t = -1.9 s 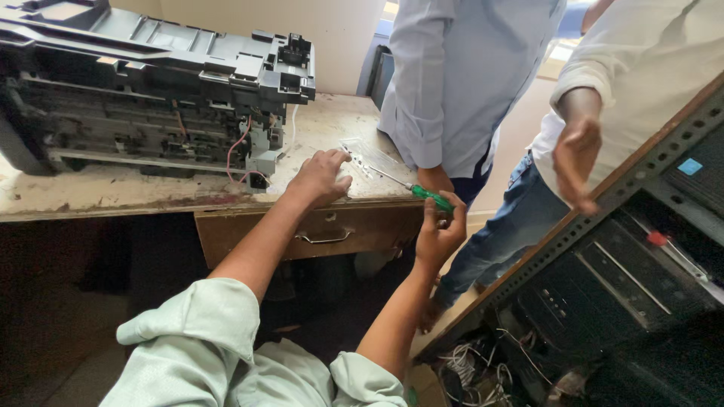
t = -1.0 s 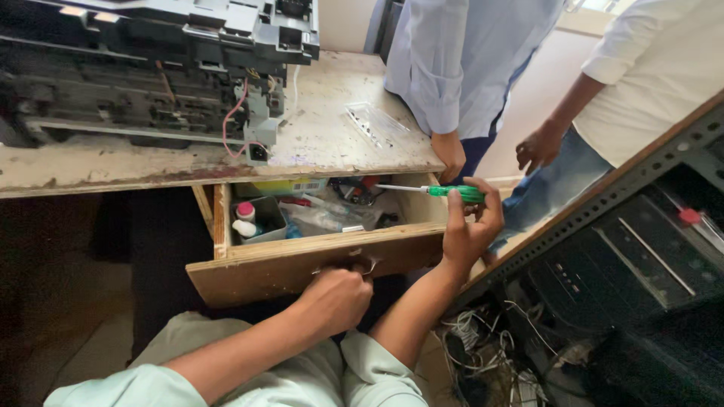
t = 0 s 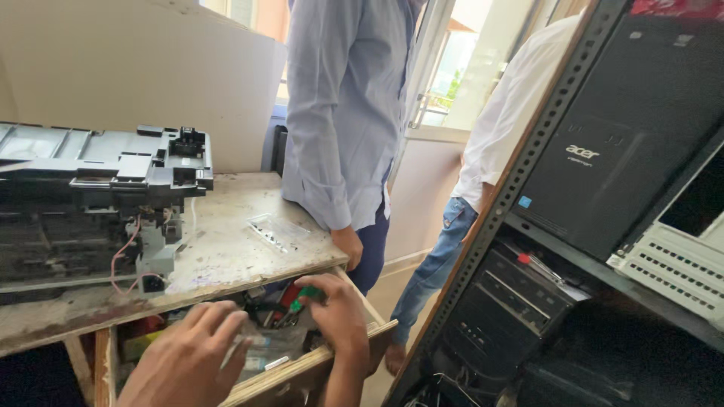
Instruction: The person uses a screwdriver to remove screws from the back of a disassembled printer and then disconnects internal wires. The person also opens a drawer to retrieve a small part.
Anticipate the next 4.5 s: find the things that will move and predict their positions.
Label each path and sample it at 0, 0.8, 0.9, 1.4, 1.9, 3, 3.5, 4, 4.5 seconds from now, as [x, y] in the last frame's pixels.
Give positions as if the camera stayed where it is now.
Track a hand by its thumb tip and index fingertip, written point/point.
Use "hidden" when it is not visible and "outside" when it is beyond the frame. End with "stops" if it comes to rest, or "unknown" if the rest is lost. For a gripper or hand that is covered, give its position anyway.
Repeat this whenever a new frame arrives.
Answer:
green-handled screwdriver: [299, 303] [326, 275] [314, 285] [319, 284] [325, 293] [339, 280] [324, 290] [338, 277] [417, 284]
wooden drawer with metal handle: [255, 356] [255, 373] [254, 369] [253, 373] [252, 370] [250, 372] [247, 372] [248, 377] [257, 354]
left hand: [253, 343]/[250, 312] [244, 356]/[229, 346] [244, 355]/[228, 347] [245, 357]/[230, 352] [244, 356]/[230, 348] [245, 355]/[225, 353] [245, 355]/[224, 353] [259, 378]/[247, 351] [257, 381]/[262, 330]
right hand: [305, 292]/[303, 274] [326, 270]/[330, 257] [317, 277]/[322, 263] [323, 280]/[329, 266] [333, 288]/[332, 274] [333, 267]/[341, 253] [315, 284]/[321, 268] [363, 280]/[373, 265] [448, 322]/[456, 305]

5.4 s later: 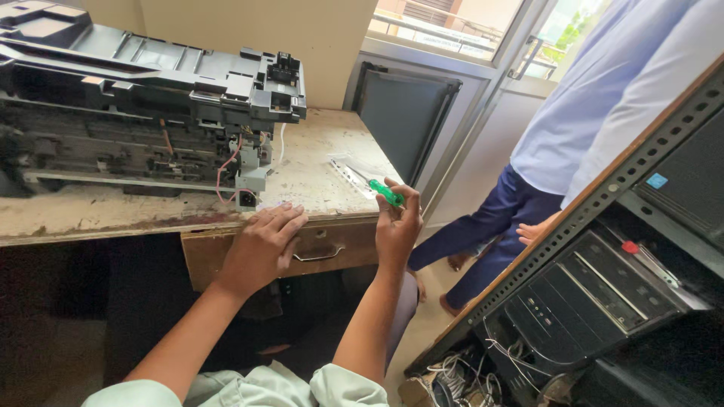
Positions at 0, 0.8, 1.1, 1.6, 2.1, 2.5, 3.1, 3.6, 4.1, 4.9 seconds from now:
green-handled screwdriver: [374, 185] [370, 187] [369, 188] [370, 194] [399, 206] [328, 218] [295, 207] [323, 193] [333, 208] [336, 194]
disassembled black printer: [141, 113] [141, 113] [141, 113] [141, 113] [141, 113] [141, 113] [208, 123] [186, 124] [120, 120] [120, 120]
left hand: [296, 239]/[304, 216] [293, 236]/[300, 216] [301, 219]/[301, 205] [326, 180]/[318, 180] [330, 232]/[343, 221] [275, 184]/[275, 176] [264, 196]/[276, 197] [292, 182]/[289, 175] [274, 209]/[287, 195] [277, 203]/[278, 196]
right hand: [378, 194]/[391, 188] [373, 195]/[386, 190] [376, 198]/[391, 193] [385, 204]/[401, 199] [434, 211]/[445, 196] [338, 216]/[335, 205] [305, 257]/[309, 249] [310, 184]/[321, 180] [312, 205]/[322, 186] [360, 192]/[371, 184]

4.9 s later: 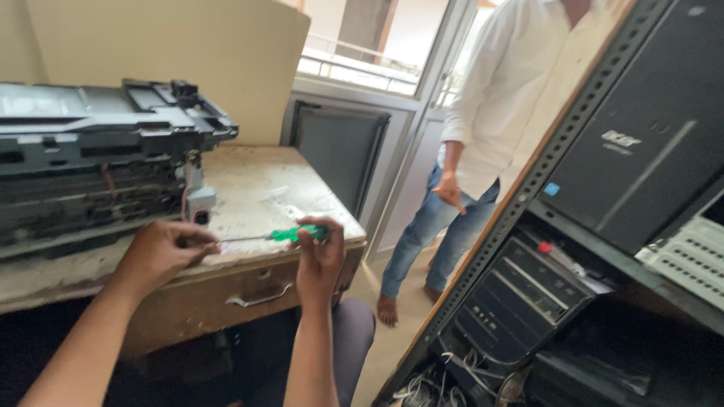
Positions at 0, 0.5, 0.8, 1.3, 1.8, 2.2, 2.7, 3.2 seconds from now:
green-handled screwdriver: [277, 235] [278, 242] [284, 239] [278, 238] [273, 238] [274, 233] [253, 235] [227, 252]
left hand: [217, 251]/[218, 243] [223, 251]/[222, 247] [215, 248]/[215, 237] [215, 248]/[215, 238] [211, 246]/[210, 227] [208, 233]/[192, 227] [207, 234]/[193, 228] [200, 228]/[199, 227]
right hand: [301, 230]/[312, 221] [305, 234]/[312, 226] [316, 233]/[322, 226] [308, 233]/[315, 226] [285, 236]/[305, 231] [282, 239]/[305, 236] [257, 245]/[282, 243] [232, 273]/[246, 263]

